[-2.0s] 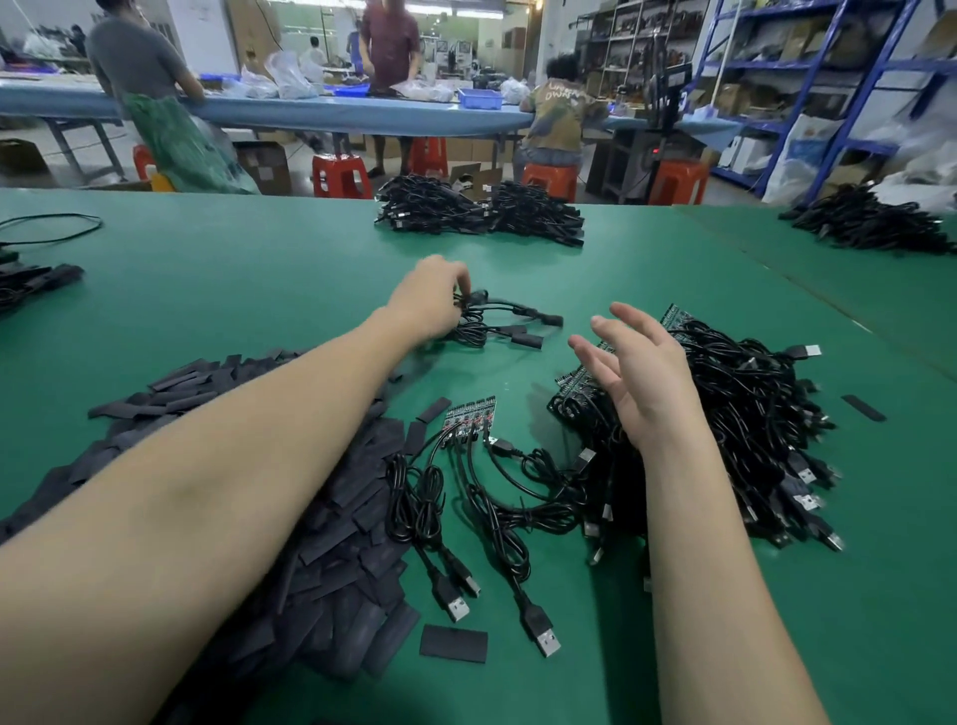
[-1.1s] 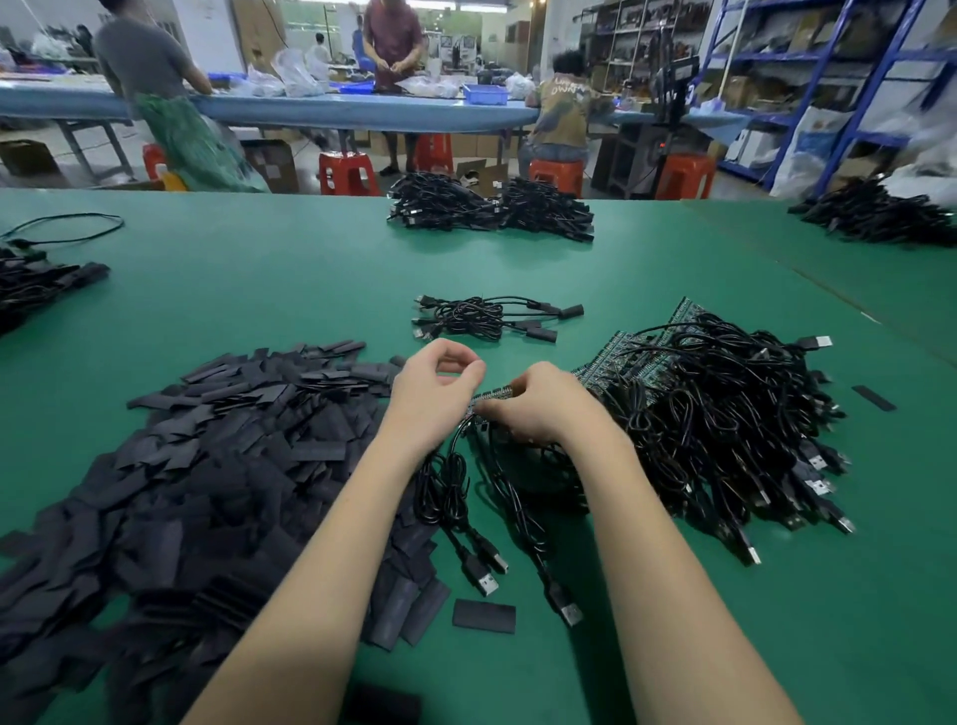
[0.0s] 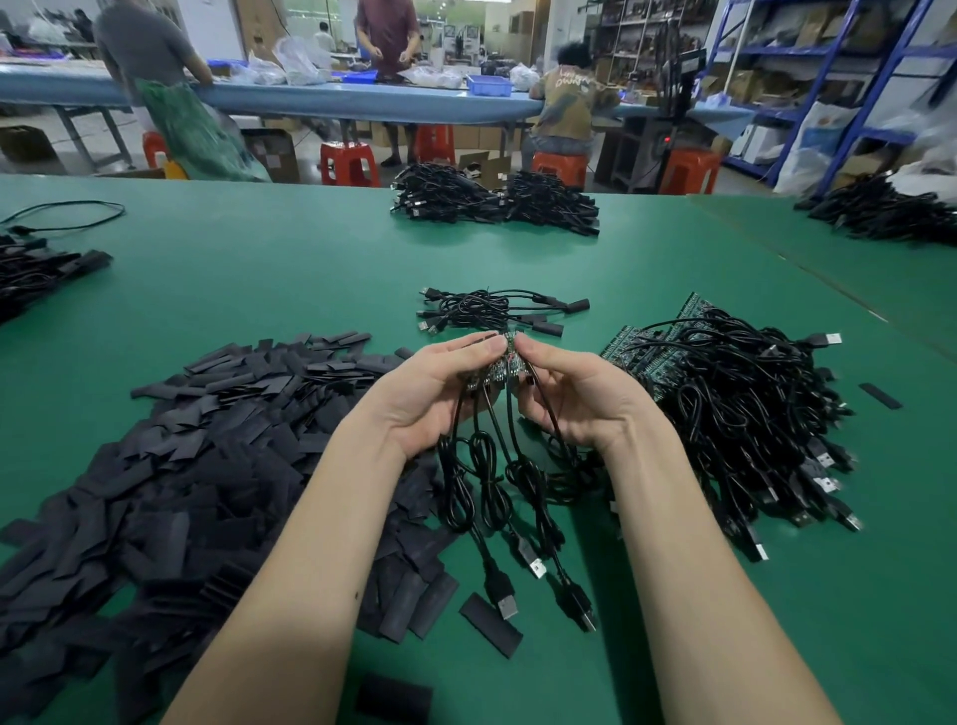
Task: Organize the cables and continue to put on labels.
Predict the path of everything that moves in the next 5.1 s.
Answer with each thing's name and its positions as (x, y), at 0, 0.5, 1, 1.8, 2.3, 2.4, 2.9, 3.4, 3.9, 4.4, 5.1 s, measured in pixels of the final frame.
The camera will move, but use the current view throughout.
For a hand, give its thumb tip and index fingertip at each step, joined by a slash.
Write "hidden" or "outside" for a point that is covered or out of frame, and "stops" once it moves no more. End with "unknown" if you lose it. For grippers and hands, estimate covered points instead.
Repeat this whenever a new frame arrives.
bunch of black USB cables on joined circuit boards: (490, 478) (485, 511) stops
coiled black USB cable: (565, 466) (578, 431) (594, 435) (586, 473) hidden hidden hidden (580, 473) (585, 468) (584, 470) (577, 473)
flat black sleeve label: hidden hidden hidden hidden hidden hidden hidden (533, 329) (523, 356) (526, 355) (559, 314)
left hand: (507, 348)/(522, 343) (492, 350)/(499, 340) (560, 464)/(559, 452) (530, 353)/(529, 349) unknown
right hand: (508, 348)/(508, 346) (529, 308)/(542, 303) (572, 277)/(576, 280) (506, 322)/(516, 329) (424, 368)/(410, 366) (407, 388)/(389, 379) (424, 368)/(411, 367) (535, 351)/(546, 340) (508, 382)/(528, 369) (526, 348)/(515, 355) (551, 320)/(548, 301)

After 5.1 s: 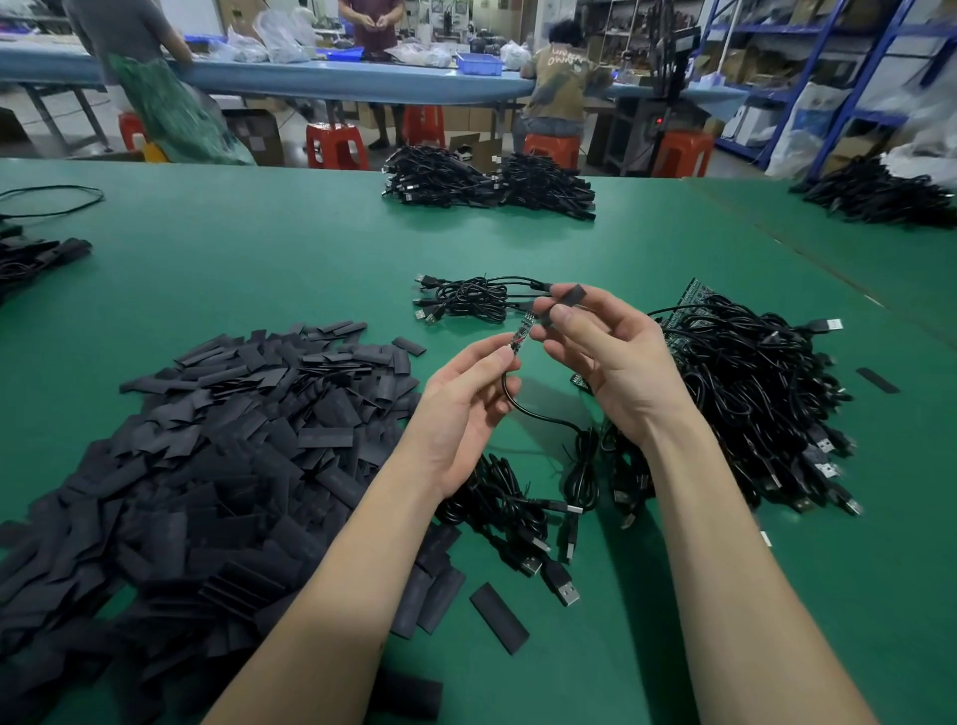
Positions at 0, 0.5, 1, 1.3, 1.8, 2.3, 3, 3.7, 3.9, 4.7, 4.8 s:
coiled black USB cable: (582, 463) (581, 465) (583, 468) (582, 466) (582, 469) (583, 469) (577, 465) (563, 454) (555, 443) (514, 245) (505, 287)
flat black sleeve label: (564, 303) (564, 300) (568, 323) (558, 332) (561, 326) (550, 339) (534, 334) (555, 301) (551, 298) (579, 243) (553, 288)
left hand: (509, 356)/(519, 340) (518, 361)/(530, 351) (522, 371)/(536, 360) (520, 367)/(535, 357) (529, 370)/(528, 358) (530, 373)/(526, 361) (519, 362)/(515, 358) (530, 361)/(530, 355) (535, 365)/(534, 359) (531, 230)/(542, 235) (520, 269)/(527, 272)
right hand: (557, 310)/(552, 290) (548, 310)/(552, 297) (559, 340)/(553, 325) (549, 345)/(548, 332) (556, 326)/(549, 329) (541, 344)/(537, 345) (531, 324)/(527, 308) (559, 294)/(561, 272) (568, 287)/(571, 274) (582, 296)/(576, 294) (581, 297)/(573, 297)

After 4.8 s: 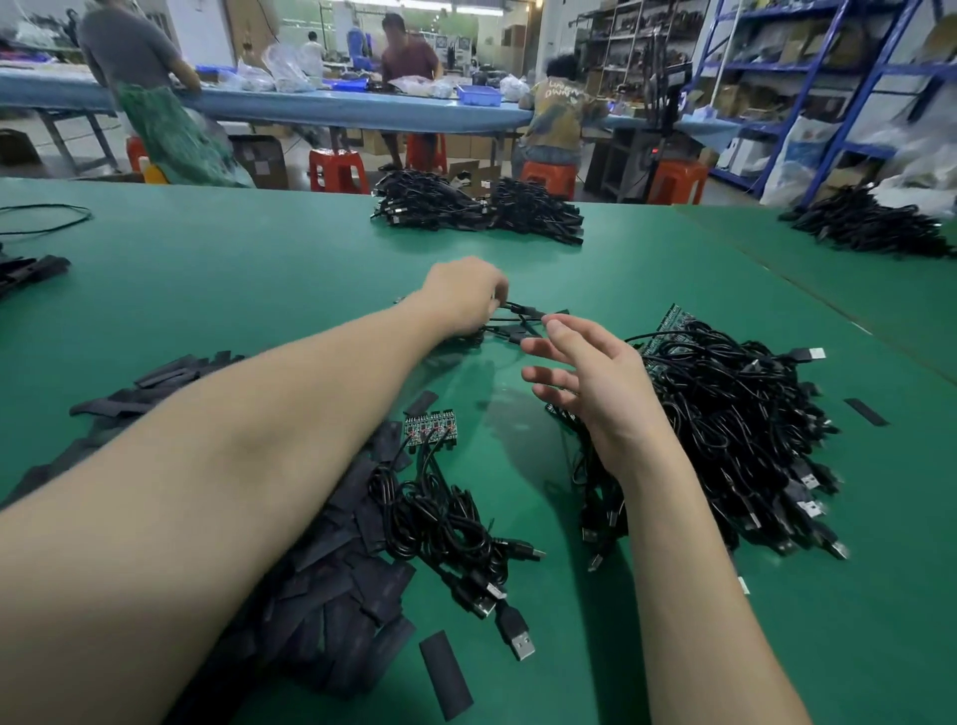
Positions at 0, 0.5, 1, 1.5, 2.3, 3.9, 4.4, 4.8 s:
bunch of black USB cables on joined circuit boards: (440, 517) (440, 517) (432, 522) (429, 507) (426, 509) (459, 528) stops
coiled black USB cable: (478, 311) (430, 318) stops
left hand: (496, 293)/(504, 296) (475, 321)/(477, 319) (422, 356)/(421, 360) (443, 376)/(437, 364) (448, 380)/(452, 368) unknown
right hand: (548, 322)/(541, 322) (512, 345)/(505, 352) (437, 420)/(451, 411) (466, 405)/(460, 382) (461, 368)/(453, 369) (332, 460)/(327, 430) (329, 445)/(309, 447) (398, 342)/(416, 378)

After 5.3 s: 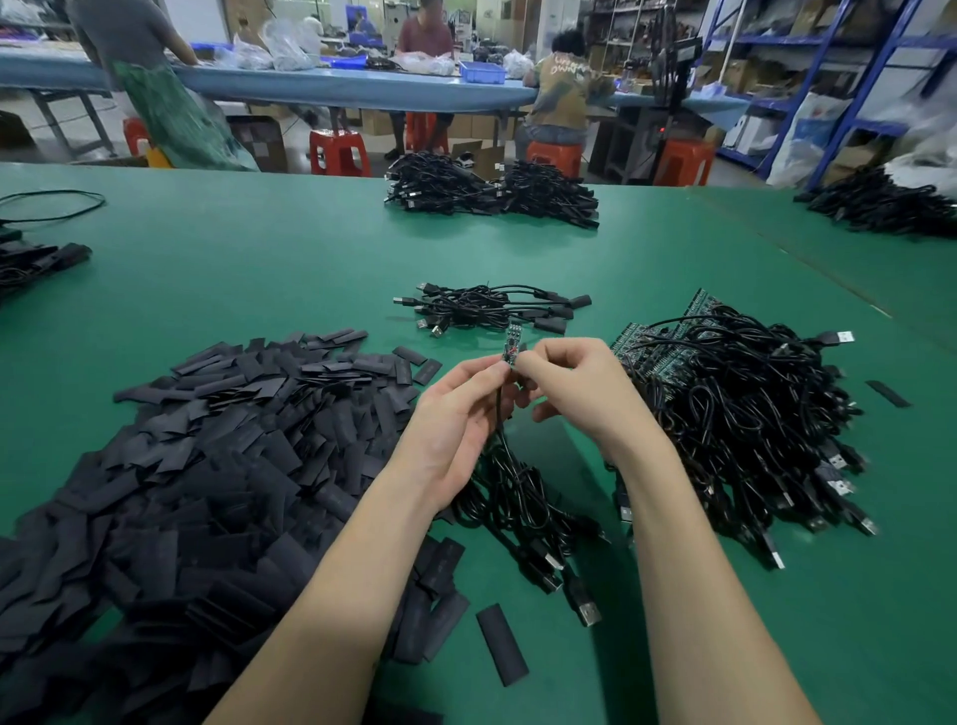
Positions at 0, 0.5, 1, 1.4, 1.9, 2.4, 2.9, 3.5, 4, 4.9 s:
flat black sleeve label: (522, 363) (542, 347) (536, 376) (573, 318) (581, 328) (589, 374) (578, 362) (568, 347) (555, 355) (529, 350)
left hand: (505, 371)/(509, 363) (515, 378)/(521, 367) (512, 377)/(524, 366) (516, 378)/(517, 367) (523, 386)/(522, 374) (524, 403)/(532, 394) (518, 394)/(522, 385) (524, 386)/(522, 376) (527, 394)/(527, 384) (517, 378)/(511, 375)
right hand: (519, 363)/(527, 390) (531, 370)/(554, 375) (516, 379)/(529, 372) (560, 339)/(564, 312) (569, 344)/(575, 317) (587, 399)/(589, 366) (565, 385)/(575, 353) (554, 354)/(560, 343) (539, 369)/(543, 356) (526, 345)/(525, 324)

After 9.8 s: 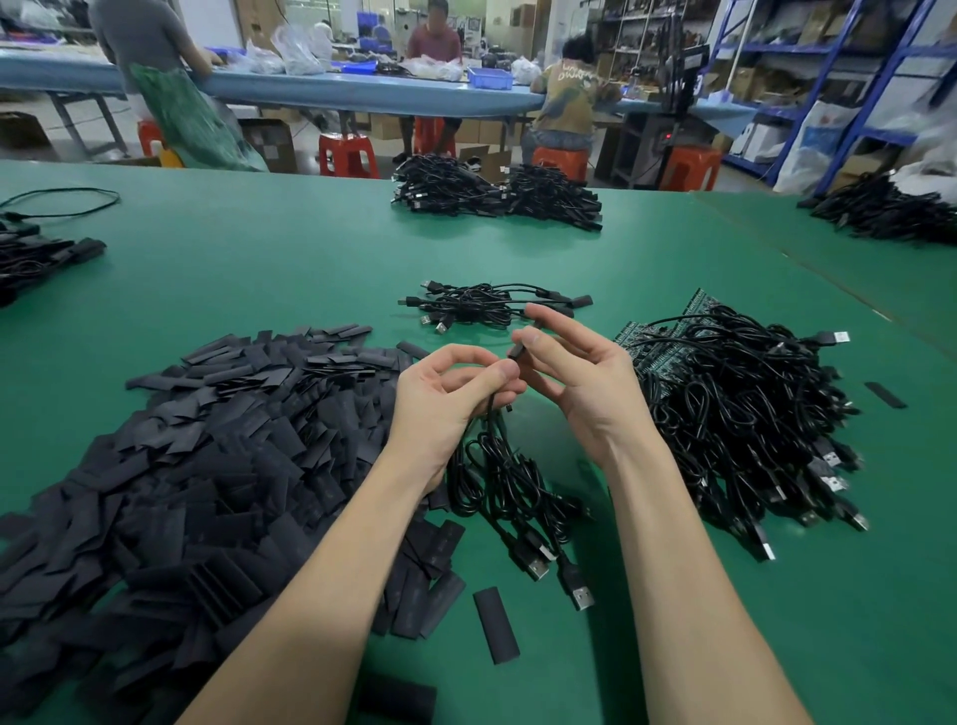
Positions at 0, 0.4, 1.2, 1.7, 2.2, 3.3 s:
bunch of black USB cables on joined circuit boards: (501, 490) (501, 490) (501, 490) (501, 490) (495, 473) (492, 462)
coiled black USB cable: (493, 445) (493, 445) (502, 283) (497, 300) (492, 300) hidden
coiled black USB cable: hidden hidden (547, 508) (547, 508) (542, 503) (540, 476)
flat black sleeve label: (522, 341) (521, 341) (608, 243) (556, 308) (562, 307) hidden
left hand: (513, 368)/(498, 362) (513, 367)/(501, 360) (548, 240)/(548, 242) (502, 297)/(499, 291) (478, 318)/(478, 318) (499, 348)/(502, 339)
right hand: (520, 339)/(520, 312) (519, 336)/(522, 315) (624, 288)/(626, 289) (596, 298)/(584, 302) (505, 368)/(506, 374) (503, 346)/(500, 342)

